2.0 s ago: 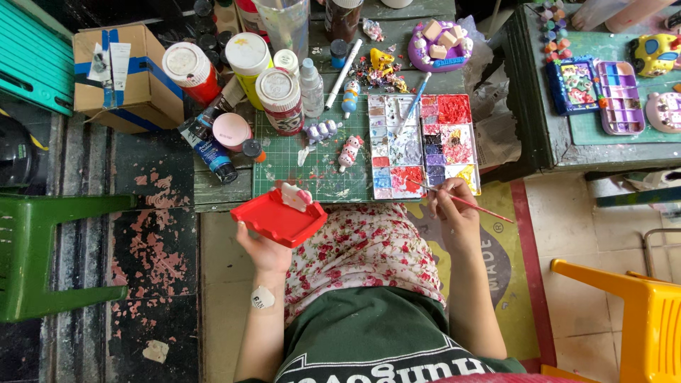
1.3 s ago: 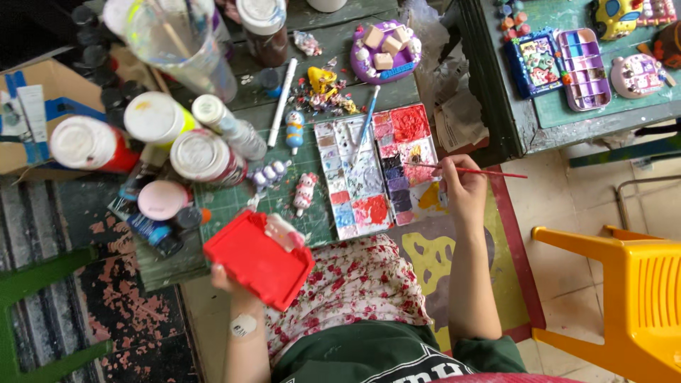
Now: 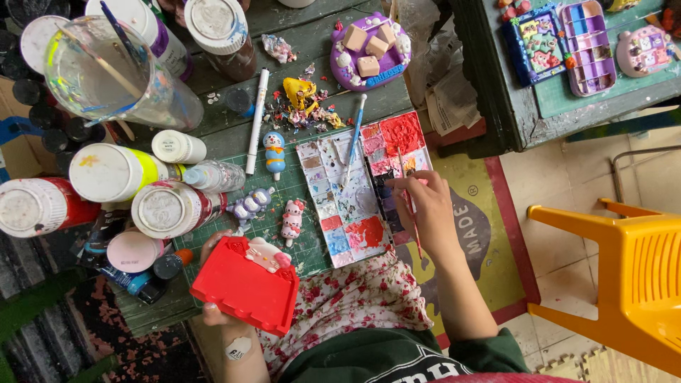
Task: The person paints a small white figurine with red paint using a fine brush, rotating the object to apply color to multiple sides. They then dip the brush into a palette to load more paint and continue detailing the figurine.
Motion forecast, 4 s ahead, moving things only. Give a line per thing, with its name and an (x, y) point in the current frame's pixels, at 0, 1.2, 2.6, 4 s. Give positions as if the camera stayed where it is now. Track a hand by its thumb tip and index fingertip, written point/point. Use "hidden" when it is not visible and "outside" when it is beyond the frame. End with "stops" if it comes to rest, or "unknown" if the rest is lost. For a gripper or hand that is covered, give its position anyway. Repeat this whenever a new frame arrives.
red tray-shaped figurine with white character: (247, 284) (249, 282) (247, 271) (240, 269)
fine red paintbrush: (410, 204) (403, 205) (420, 181) (477, 193)
left hand: (198, 302)/(222, 236) (214, 308)/(216, 245) (268, 293)/(202, 283) (365, 204)/(366, 180)
right hand: (398, 196)/(393, 186) (398, 201)/(395, 192) (408, 178)/(408, 165) (463, 182)/(452, 174)

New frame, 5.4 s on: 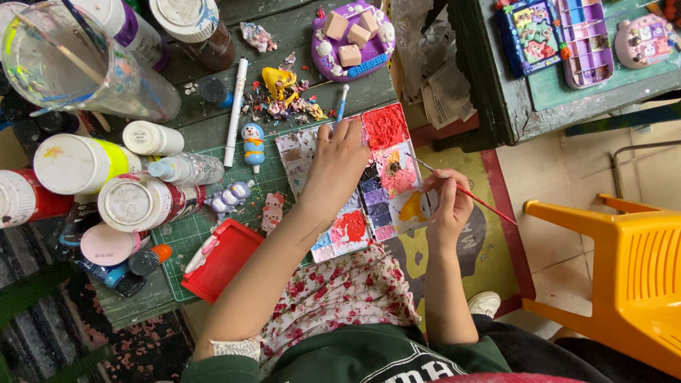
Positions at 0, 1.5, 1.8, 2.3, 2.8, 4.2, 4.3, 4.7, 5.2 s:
fine red paintbrush: (466, 191) (464, 186) (465, 187) (464, 186) (452, 183) (436, 182) stops
left hand: (355, 158)/(355, 165) (368, 156)/(362, 155) (362, 159)/(359, 152) (327, 128)/(330, 122) (317, 108)/(317, 106) (321, 95)/(321, 98) (311, 98)/(313, 99) (346, 110)/(346, 113) (349, 109)/(350, 115)
right hand: (450, 181)/(438, 174) (450, 175)/(438, 170) (449, 175)/(437, 170) (447, 173)/(436, 168) (442, 168)/(438, 161) (423, 171)/(422, 165) stops

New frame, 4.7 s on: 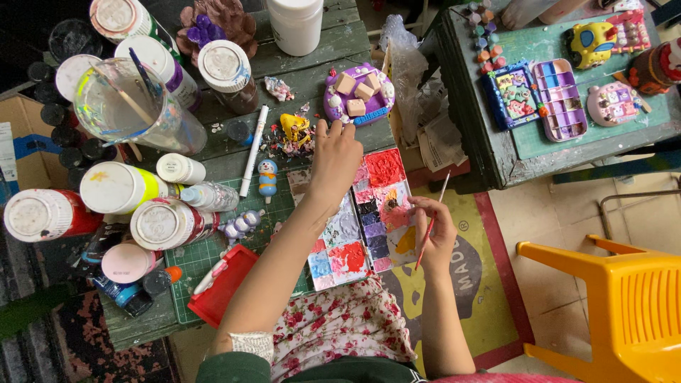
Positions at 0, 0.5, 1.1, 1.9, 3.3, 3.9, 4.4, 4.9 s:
left hand: (350, 151)/(350, 154) (353, 151)/(353, 155) (348, 159)/(344, 162) (349, 158)/(348, 158) (344, 152)/(370, 121) (348, 153)/(364, 130) (334, 153)/(343, 149) (346, 145)/(360, 137)

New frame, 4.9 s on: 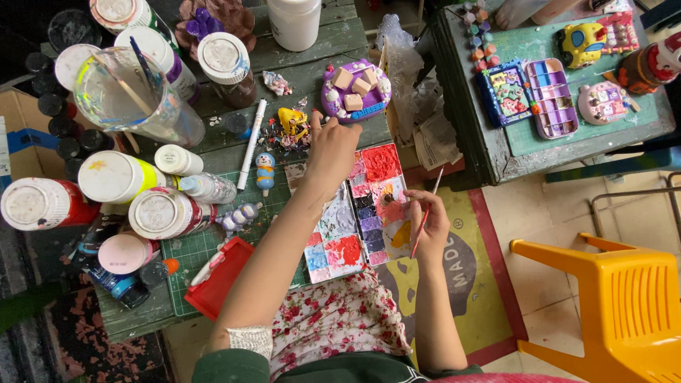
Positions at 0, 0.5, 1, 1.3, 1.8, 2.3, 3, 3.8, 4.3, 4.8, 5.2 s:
left hand: (343, 142)/(357, 134) (348, 150)/(354, 142) (345, 144)/(349, 144) (349, 156)/(348, 149) (354, 151)/(352, 148) (342, 139)/(347, 146) (344, 142)/(345, 146) (346, 152)/(339, 152) (337, 137)/(339, 140) stops

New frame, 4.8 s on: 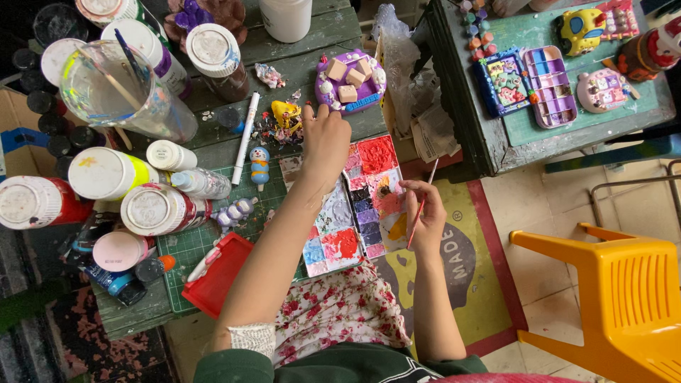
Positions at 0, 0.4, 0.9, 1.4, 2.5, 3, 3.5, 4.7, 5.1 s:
left hand: (337, 133)/(339, 135) (337, 133)/(338, 134) (339, 145)/(334, 139) (339, 146)/(334, 141) (343, 143)/(343, 147) (348, 139)/(348, 147) (350, 137)/(350, 143) (350, 143)/(348, 148) (340, 134)/(340, 132)

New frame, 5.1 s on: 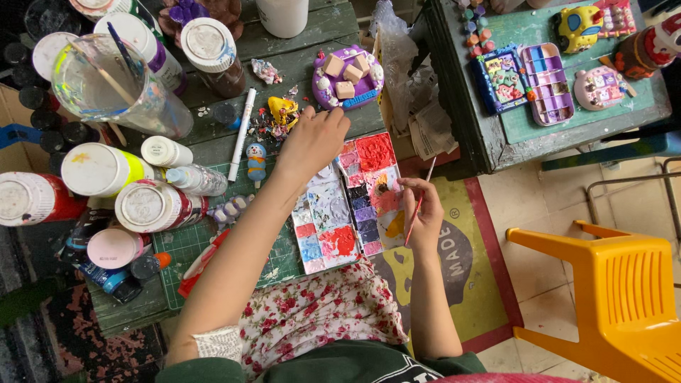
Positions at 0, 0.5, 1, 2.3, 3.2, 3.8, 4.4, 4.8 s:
left hand: (338, 131)/(337, 129) (343, 138)/(342, 143) (345, 135)/(345, 139) (352, 143)/(349, 143) (302, 112)/(305, 113) (349, 136)/(346, 143) (345, 138)/(346, 145) (338, 146)/(336, 135)

